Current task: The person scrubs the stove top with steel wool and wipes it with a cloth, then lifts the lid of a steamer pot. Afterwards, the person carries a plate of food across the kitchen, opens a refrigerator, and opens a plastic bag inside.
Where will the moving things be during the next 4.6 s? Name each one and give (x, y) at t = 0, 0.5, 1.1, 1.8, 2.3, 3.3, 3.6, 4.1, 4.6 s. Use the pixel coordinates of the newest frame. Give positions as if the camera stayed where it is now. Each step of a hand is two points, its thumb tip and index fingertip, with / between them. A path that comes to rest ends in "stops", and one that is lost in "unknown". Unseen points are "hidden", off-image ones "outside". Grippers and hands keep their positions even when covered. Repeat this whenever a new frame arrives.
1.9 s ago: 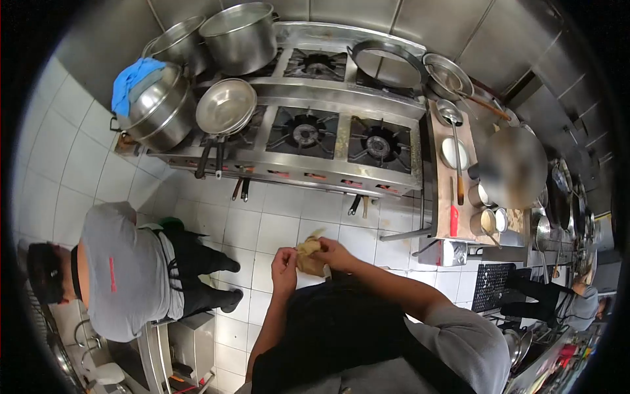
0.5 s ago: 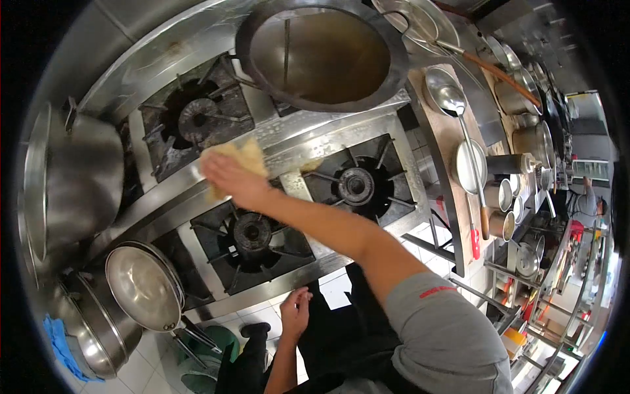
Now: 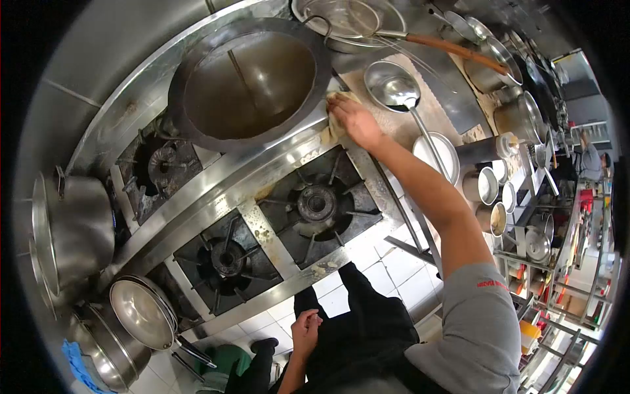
yellow cleaning cloth: (340, 106) (335, 81) (232, 202) (247, 191) (366, 169) (386, 229) (282, 306) (231, 225) (263, 323)
left hand: (315, 316)/(317, 312) (330, 322)/(331, 319) (316, 331)/(318, 327) (290, 346)/(291, 343) (306, 343)/(308, 341) (298, 349)/(299, 345) (273, 359)/(275, 355) (269, 366)/(272, 364) (262, 363)/(265, 359)
right hand: (342, 117)/(330, 103) (335, 85)/(327, 73) (269, 189)/(259, 176) (278, 182)/(274, 179) (380, 179)/(376, 169) (387, 233)/(388, 222) (295, 298)/(291, 287) (246, 214)/(236, 201) (291, 294)/(286, 286)

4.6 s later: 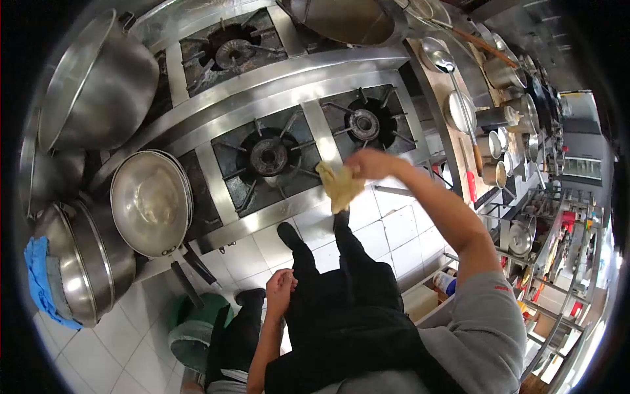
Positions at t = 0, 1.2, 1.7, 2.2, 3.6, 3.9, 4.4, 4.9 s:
yellow cleaning cloth: (340, 184) (246, 217) (380, 172) (419, 153) (468, 183) (466, 183) (466, 183) hidden
left hand: (290, 275)/(293, 272) (281, 299)/(283, 300) (294, 280)/(292, 282) (307, 276)/(303, 278) (330, 269)/(327, 272) (335, 300)/(330, 297) (373, 346)/(368, 344) outside
right hand: (354, 176)/(348, 170) (262, 233)/(261, 224) (381, 181)/(385, 180) (429, 158)/(425, 159) (477, 200)/(478, 192) (474, 330)/(475, 333) (416, 226)/(415, 223) (344, 341)/(340, 336)

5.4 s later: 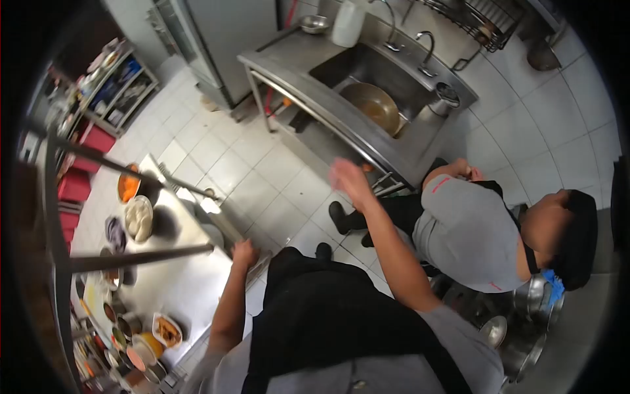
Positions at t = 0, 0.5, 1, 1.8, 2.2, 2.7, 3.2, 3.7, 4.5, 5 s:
chrome faucet handle: (427, 72) (427, 72) (427, 72) hidden hidden hidden (445, 86) (428, 71) stops
left hand: (260, 250)/(251, 242) (246, 181)/(245, 185) (312, 64)/(315, 73) (399, 70)/(404, 70) (406, 76)/(407, 80) (393, 86)/(393, 86) (353, 66)/(352, 67) (328, 58)/(331, 54) (359, 102)/(366, 99) (343, 259)/(345, 261)
right hand: (337, 169)/(334, 165) (413, 81)/(422, 80) (404, 62)/(402, 68) (411, 72)/(397, 72) (377, 56)/(380, 54) (423, 86)/(420, 87) (436, 84)/(438, 87) (377, 57)/(382, 59) (303, 259)/(306, 268) (313, 322)/(312, 326)

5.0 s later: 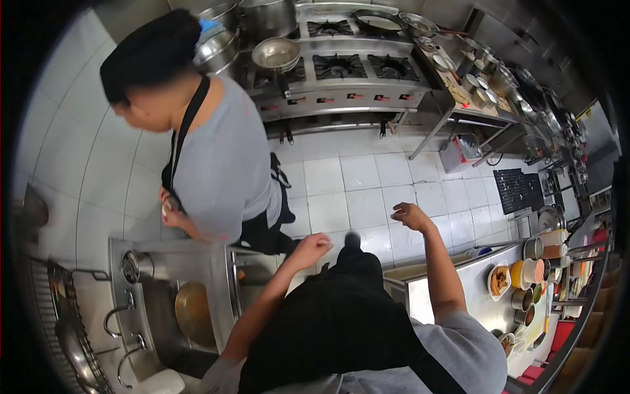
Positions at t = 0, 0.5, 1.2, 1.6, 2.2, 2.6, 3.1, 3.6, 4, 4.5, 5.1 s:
domed steel steamer lid: (212, 41) (212, 41) (207, 47) (204, 53) (181, 53) (177, 54) (182, 47) (181, 42) (186, 39) (204, 40) (203, 27)
blue cloth: (207, 27) (207, 27) (199, 31) (194, 38) (165, 35) (159, 38) (156, 36) (154, 36) (162, 30) (198, 27) (194, 16)
grey-green cloth: hidden (229, 17) (209, 32) (208, 37) (168, 44) (163, 46) (163, 40) (165, 37) (171, 35) (210, 36) hidden
left hand: (330, 246)/(329, 242) (365, 99)/(359, 96) (187, 22)/(186, 19) (185, 30)/(188, 26) (158, 35)/(161, 32) (154, 38)/(156, 35) (154, 36)/(156, 35) (151, 37)/(152, 36) (158, 33)/(159, 31) (189, 30)/(189, 27) (203, 12)/(192, 7)
right hand: (393, 216)/(396, 211) (424, 171)/(427, 167) (381, 140)/(384, 143) (382, 116)/(382, 121) (373, 119)/(374, 123) (366, 109)/(369, 112) (210, 37)/(204, 40) (196, 48)/(191, 51) (217, 36)/(210, 38) (273, 41)/(272, 46) (306, 48)/(303, 51)

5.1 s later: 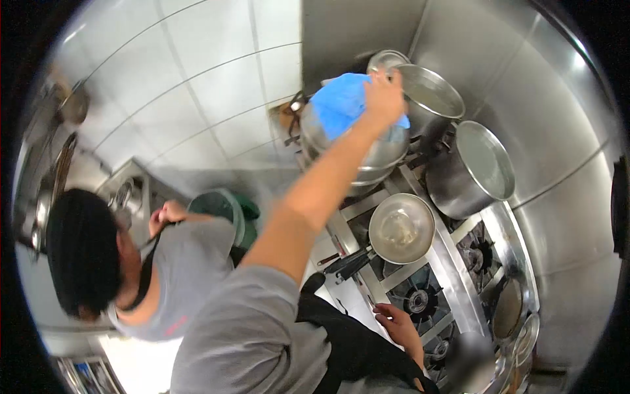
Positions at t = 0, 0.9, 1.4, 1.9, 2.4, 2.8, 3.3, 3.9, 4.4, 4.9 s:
domed steel steamer lid: (354, 128) (275, 254) hidden hidden hidden hidden hidden hidden hidden hidden
blue cloth: (349, 103) (270, 235) hidden hidden hidden hidden hidden hidden hidden hidden
white square dish of braised meat: hidden outside outside outside outside outside (115, 389) outside outside hidden
left hand: (396, 97)/(393, 70) outside outside outside outside outside outside outside outside unknown
right hand: (377, 316)/(378, 307) (262, 369)/(262, 365) (194, 386)/(194, 383) (161, 370)/(161, 368) (150, 377)/(150, 374) (140, 376)/(143, 374) (110, 362)/(112, 361) (103, 354)/(103, 353) (106, 383)/(107, 382) outside

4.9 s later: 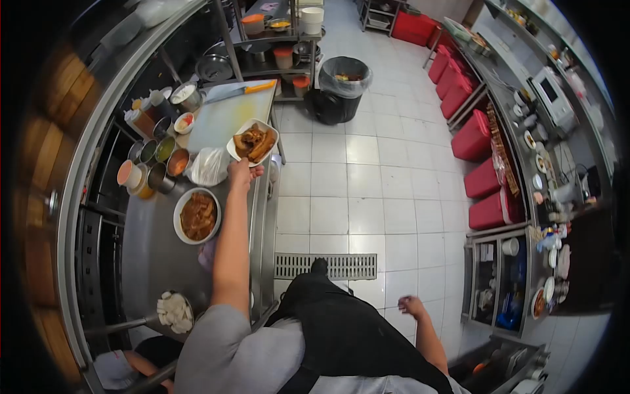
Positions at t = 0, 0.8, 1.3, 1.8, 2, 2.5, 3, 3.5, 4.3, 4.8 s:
white square dish of braised meat: (253, 143) (231, 116) (231, 116) hidden hidden hidden hidden hidden hidden hidden
left hand: (246, 156)/(251, 156) (238, 131)/(236, 137) (373, 62)/(370, 62) (359, 72)/(357, 75) (361, 54)/(360, 57) (359, 12)/(357, 14) (340, 17)/(339, 18) outside outside outside
right hand: (401, 298)/(399, 299) (447, 128)/(446, 131) (438, 123)/(440, 126) (426, 77)/(429, 79) (413, 37)/(413, 38) (411, 53)/(412, 55) outside outside outside outside

